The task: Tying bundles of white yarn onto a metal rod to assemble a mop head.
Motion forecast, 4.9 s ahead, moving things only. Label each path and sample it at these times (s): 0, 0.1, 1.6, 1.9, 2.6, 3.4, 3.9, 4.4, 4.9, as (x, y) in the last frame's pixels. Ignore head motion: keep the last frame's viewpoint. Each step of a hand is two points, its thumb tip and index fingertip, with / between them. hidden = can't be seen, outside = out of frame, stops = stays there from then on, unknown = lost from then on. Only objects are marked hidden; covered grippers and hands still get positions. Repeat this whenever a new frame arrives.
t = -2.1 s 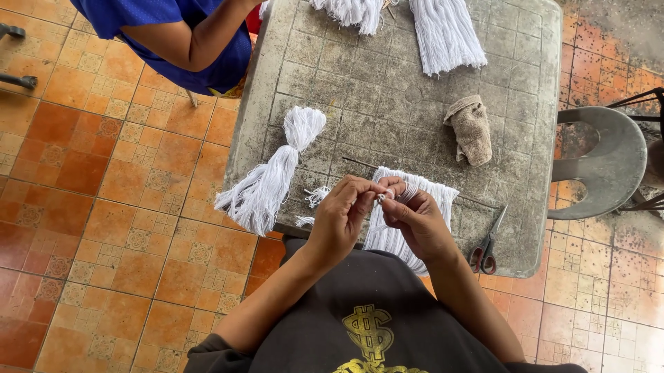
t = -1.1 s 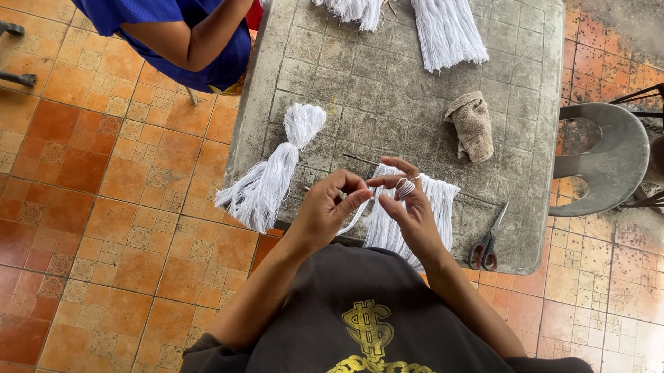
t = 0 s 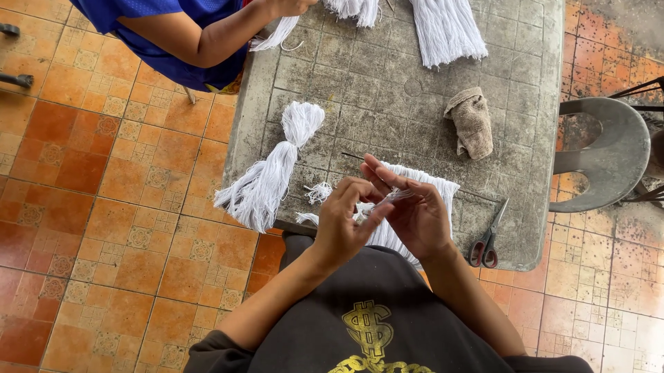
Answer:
small hank of white yarn strands: (396, 195) (395, 196) (390, 206) (392, 208) (404, 213) (401, 190) (391, 195) (440, 197) (418, 191)
tangle of loose white yarn: (319, 192) (319, 192) (319, 192) (319, 192) (319, 192) (346, 191) (347, 196) (329, 190) (310, 183)
left hand: (388, 203)/(378, 197) (393, 208)/(380, 201) (390, 208)/(389, 206) (384, 219)/(382, 215) (406, 222)/(401, 216) (342, 192)/(344, 186) (343, 195)/(345, 191) (320, 188)/(321, 187) (350, 188)/(364, 159)
right hand: (412, 184)/(377, 171) (414, 185)/(378, 164) (403, 195)/(370, 174) (406, 191)/(367, 176) (384, 208)/(363, 194) (375, 198)/(372, 190) (361, 205)/(365, 195) (418, 201)/(416, 203) (381, 201)/(386, 195)

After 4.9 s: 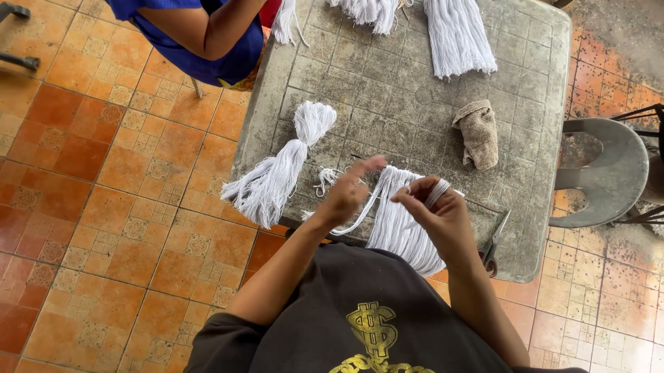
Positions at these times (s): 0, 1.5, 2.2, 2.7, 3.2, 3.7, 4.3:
small hank of white yarn strands: (437, 193) (460, 198) (481, 198) (485, 198) (519, 205) (410, 191) (439, 183)
left hand: (364, 188)/(379, 161) (344, 180)/(350, 194) (301, 162)/(309, 176) (287, 158)/(297, 171) (236, 126)/(250, 141) (368, 187)/(357, 200) (348, 217)/(345, 222)
right hand: (400, 200)/(405, 195) (457, 179)/(450, 180) (483, 176)/(476, 174) (487, 176)/(479, 173) (505, 190)/(504, 192) (387, 203)/(384, 207) (413, 181)/(408, 186)

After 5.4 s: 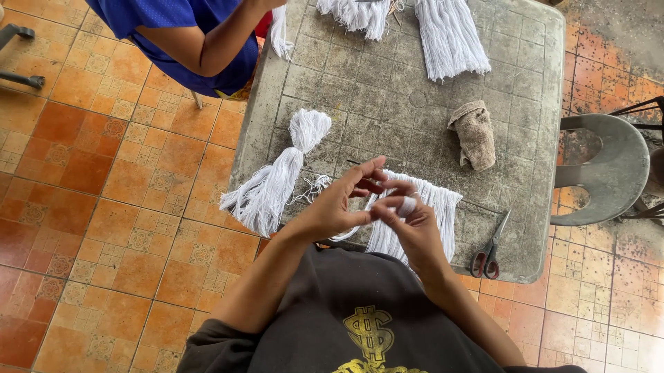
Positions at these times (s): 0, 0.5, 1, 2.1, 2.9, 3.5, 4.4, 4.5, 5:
small hank of white yarn strands: (406, 206) (463, 183) (398, 195) (415, 197) (416, 195) (411, 197) (407, 199) stops
left hand: (384, 216)/(386, 165) (308, 170)/(314, 178) (360, 193)/(357, 196) (373, 198)/(373, 194) (379, 204)/(376, 201) (377, 210)/(378, 204) (378, 213)/(376, 204) (378, 212)/(374, 206) (375, 208)/(373, 210)
right hand: (375, 208)/(373, 206) (501, 170)/(495, 170) (367, 216)/(372, 185) (380, 206)/(380, 204) (381, 202)/(384, 200) (384, 203)/(385, 207) (386, 202)/(378, 209) stops

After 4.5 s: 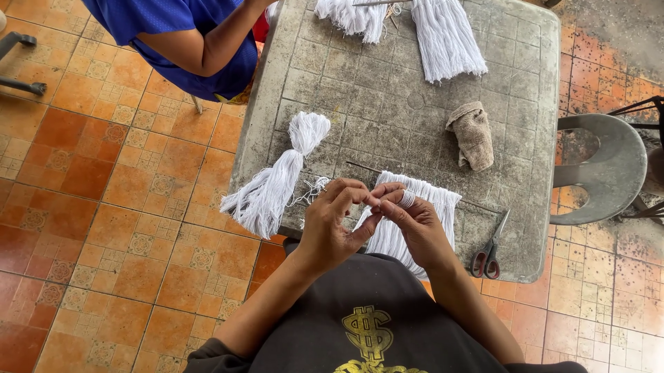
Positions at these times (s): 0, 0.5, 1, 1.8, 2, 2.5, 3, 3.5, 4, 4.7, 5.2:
small hank of white yarn strands: (406, 198) (403, 195) (395, 202) (396, 206) (395, 206) (405, 196) (409, 224) (399, 205) (386, 207) (395, 196) (419, 185)
tangle of loose white yarn: (314, 190) (314, 190) (314, 190) (314, 190) (314, 190) (314, 190) (320, 188) (322, 189) (319, 189) (363, 212) (345, 206)
left hand: (377, 211)/(374, 204) (375, 208)/(372, 209) (355, 191)/(346, 191) (382, 196)/(383, 193) (377, 195)/(378, 188) (364, 213)/(353, 224) (312, 197)/(310, 193) (328, 209)/(323, 208) (319, 217)/(314, 213) (365, 203)/(364, 190) (378, 200)/(383, 194)
right hand: (385, 201)/(376, 209) (385, 197)/(375, 205) (386, 204)/(373, 211) (379, 223)/(382, 228) (411, 193)/(378, 185) (432, 186)/(402, 158) (435, 191)/(411, 195) (381, 208)/(374, 203) (367, 215)/(364, 214) (363, 195)/(362, 190) (391, 184)/(384, 190)

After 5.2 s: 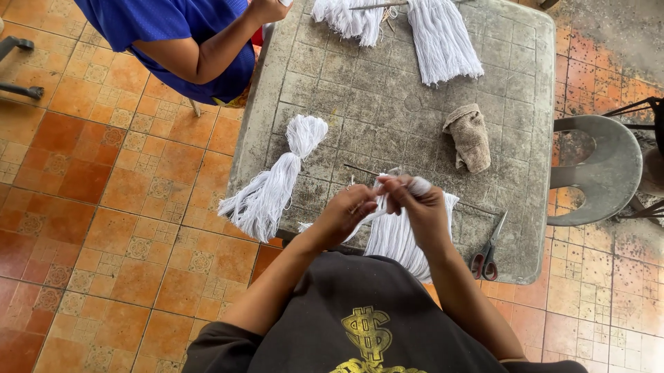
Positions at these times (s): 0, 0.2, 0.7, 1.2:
small hank of white yarn strands: (416, 186) (461, 186) (441, 196) (461, 194)
tangle of loose white yarn: (342, 208) (335, 206) (319, 201) (319, 201)
left hand: (376, 202)/(381, 195) (352, 201)/(353, 203) (360, 184)/(373, 177) (319, 178)/(319, 178)
right hand: (388, 185)/(381, 191) (431, 178)/(422, 175) (407, 200)/(404, 193) (443, 185)/(435, 191)

